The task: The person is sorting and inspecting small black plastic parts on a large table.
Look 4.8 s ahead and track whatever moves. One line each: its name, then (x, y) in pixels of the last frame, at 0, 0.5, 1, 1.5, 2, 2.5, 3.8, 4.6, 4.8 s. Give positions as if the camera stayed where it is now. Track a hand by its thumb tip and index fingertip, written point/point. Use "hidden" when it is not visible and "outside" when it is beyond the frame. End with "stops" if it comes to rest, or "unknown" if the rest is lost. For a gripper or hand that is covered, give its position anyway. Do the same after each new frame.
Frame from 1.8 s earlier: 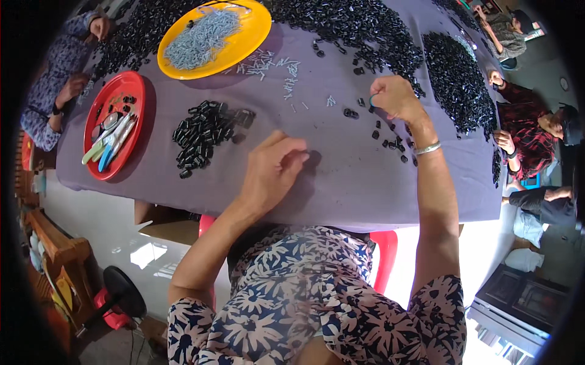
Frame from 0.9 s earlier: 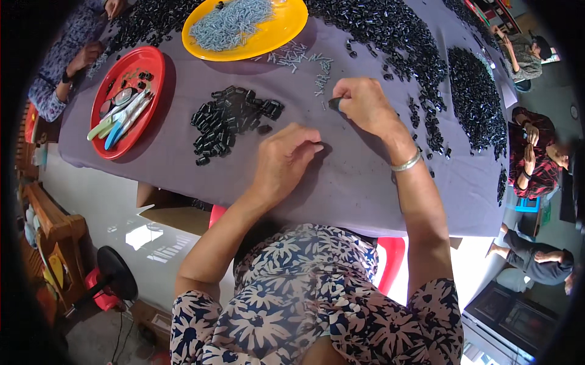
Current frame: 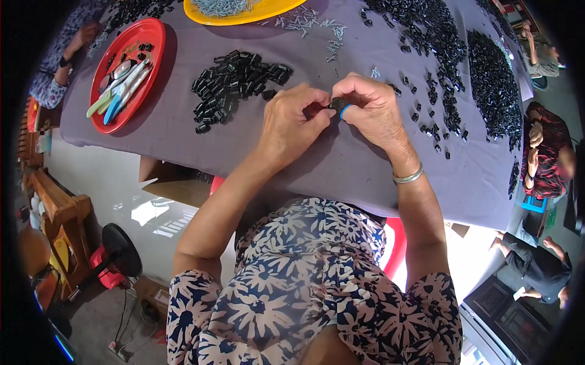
small black plastic part: (391, 88) (391, 88) (391, 88) (391, 88) (390, 88) (357, 101) (335, 114) stops
left hand: (325, 112)/(322, 101) (324, 114)/(322, 105) (325, 119)/(320, 108) (319, 119)/(319, 110) (321, 119)/(322, 110) (322, 115)/(324, 105) (329, 121)/(326, 112) (330, 122)/(331, 97) (334, 123)/(336, 90)
right hand: (346, 105)/(335, 98) (340, 111)/(334, 100) (342, 112)/(334, 102) (357, 108)/(345, 94) (408, 97)/(401, 86) (370, 109)/(361, 98) (350, 121)/(336, 110) stops

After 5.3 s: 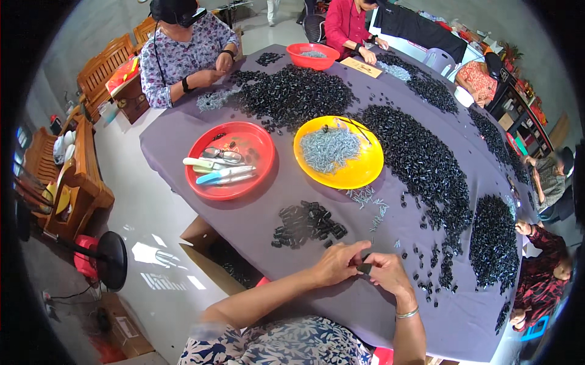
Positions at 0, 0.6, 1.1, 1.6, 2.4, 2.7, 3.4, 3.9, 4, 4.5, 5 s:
left hand: (358, 270)/(369, 244) (357, 273)/(373, 252) (359, 269)/(371, 245) (359, 275)/(374, 254) (370, 273)/(370, 258) (397, 262)/(395, 251) (402, 260)/(402, 256) (405, 266)/(405, 263) (405, 265)/(405, 261) (391, 254)/(399, 248) (387, 254)/(393, 249)
right hand: (364, 267)/(363, 269) (358, 268)/(358, 272) (360, 262)/(355, 263) (353, 269)/(352, 272) (384, 253)/(384, 239) (410, 251)/(400, 236) (413, 250)/(388, 240) (414, 240)/(387, 240) (410, 238)/(398, 234) (396, 250)/(419, 233) (391, 248)/(410, 233)

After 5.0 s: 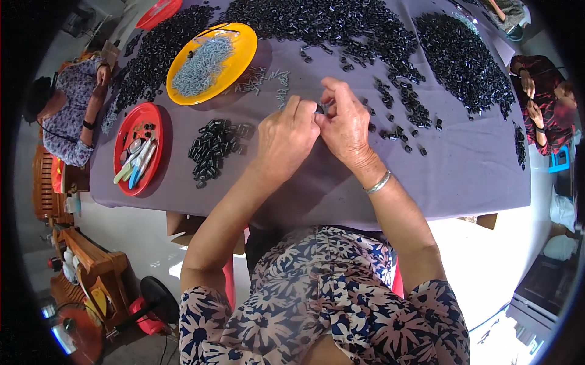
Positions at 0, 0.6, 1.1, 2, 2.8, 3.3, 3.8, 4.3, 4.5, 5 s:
small black plastic part: hidden hidden hidden (388, 100) (324, 138) (289, 146) (283, 142) (284, 136) stops
left hand: (312, 121)/(311, 113) (340, 162)/(344, 145) (296, 174)/(295, 164) (294, 175)/(293, 165) (306, 169)/(302, 158) (293, 152)/(292, 144) (282, 148)/(280, 138) stops
right hand: (320, 112)/(324, 83) (332, 92)/(335, 86) (366, 81)/(356, 70) (393, 94)/(388, 88) (331, 139)/(325, 135) (309, 142)/(290, 141) (299, 107)/(298, 106) (289, 127)/(284, 127) (287, 129)/(283, 129) (290, 134)/(282, 129)

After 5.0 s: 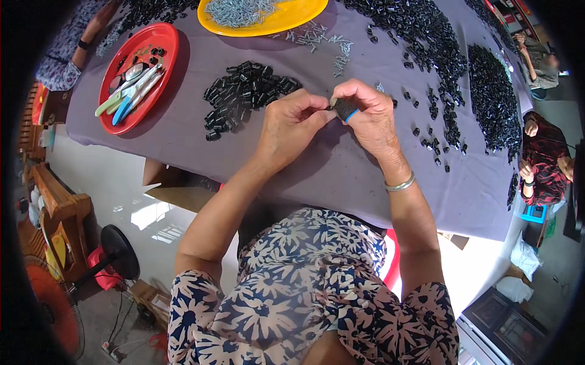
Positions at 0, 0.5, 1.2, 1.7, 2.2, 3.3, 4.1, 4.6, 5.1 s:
small black plastic part: (329, 108) (327, 106) (330, 113) (335, 115) (336, 119) (331, 123) hidden hidden hidden
small gray pin: (333, 108) (329, 105) (333, 113) (339, 113) (339, 118) (333, 124) hidden hidden hidden
small black plastic part: hidden hidden (393, 104) (374, 108) (343, 115) (336, 122) hidden hidden hidden
small black plastic part: hidden hidden hidden hidden hidden hidden hidden (413, 106) (391, 112)
left hand: (328, 117)/(327, 108) (326, 114)/(328, 107) (329, 119)/(328, 110) (334, 123)/(333, 113) (332, 126)/(332, 115) (327, 129)/(333, 110) (319, 126)/(331, 101) (279, 106)/(282, 91) (352, 142)/(354, 124)
right hand: (337, 107)/(333, 100) (332, 106)/(334, 103) (405, 106)/(397, 94) (383, 109)/(380, 104) (352, 114)/(348, 107) (354, 125)/(339, 116) (345, 130)/(330, 118) (430, 112)/(422, 99) (405, 114)/(401, 108)

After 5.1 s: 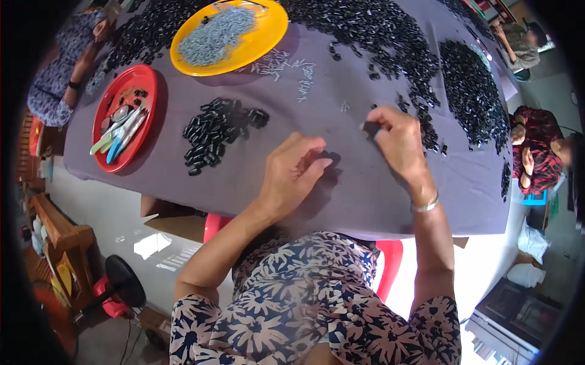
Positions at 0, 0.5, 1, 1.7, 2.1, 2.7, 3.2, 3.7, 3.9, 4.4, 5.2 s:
small black plastic part: (363, 126) (303, 144) (306, 146) (305, 143) (309, 150) (305, 148) (304, 148) (301, 149) (305, 142) (304, 149) (306, 148)
small black plastic part: hidden hidden hidden hidden hidden (390, 142) (390, 142) (390, 142) (390, 142) (389, 143) (354, 142)
left hand: (324, 162)/(324, 145) (304, 151)/(304, 140) (305, 152)/(305, 142) (304, 148)/(303, 138) (308, 155)/(306, 147) (307, 154)/(304, 147) (305, 153)/(302, 146) (298, 154)/(299, 147) (299, 155)/(300, 147) (299, 153)/(299, 147) (304, 152)/(304, 145)
right hand: (378, 126)/(372, 120) (329, 110)/(321, 105) (331, 99)/(321, 95) (343, 102)/(333, 97) (331, 108)/(331, 104) (325, 147)/(309, 140) (323, 147)/(310, 139) (317, 150)/(305, 143) (329, 150)/(313, 141) (405, 145)/(397, 136) (371, 146)/(359, 135)

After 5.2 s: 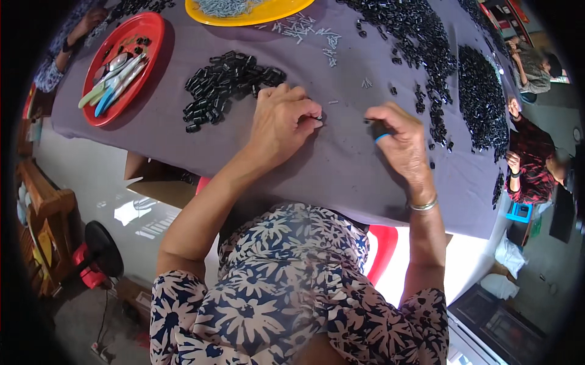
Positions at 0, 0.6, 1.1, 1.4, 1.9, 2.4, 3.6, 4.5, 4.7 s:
small black plastic part: (367, 120) (321, 118) (322, 118) (321, 118) (322, 119) hidden hidden (319, 126) (326, 115)
left hand: (314, 122)/(316, 115) (317, 125)/(315, 119) (317, 124)/(315, 118) (318, 125)/(315, 118) (316, 126)/(314, 118) (315, 133)/(319, 112) (312, 131)/(331, 94) (311, 128)/(326, 91) (317, 118)/(319, 85)
right hand: (384, 127)/(374, 114) (339, 121)/(324, 110) (341, 121)/(323, 111) (339, 121)/(321, 111) (338, 120)/(322, 110) (334, 123)/(321, 116) (320, 122)/(311, 117) (332, 125)/(327, 124) (342, 111)/(339, 113)

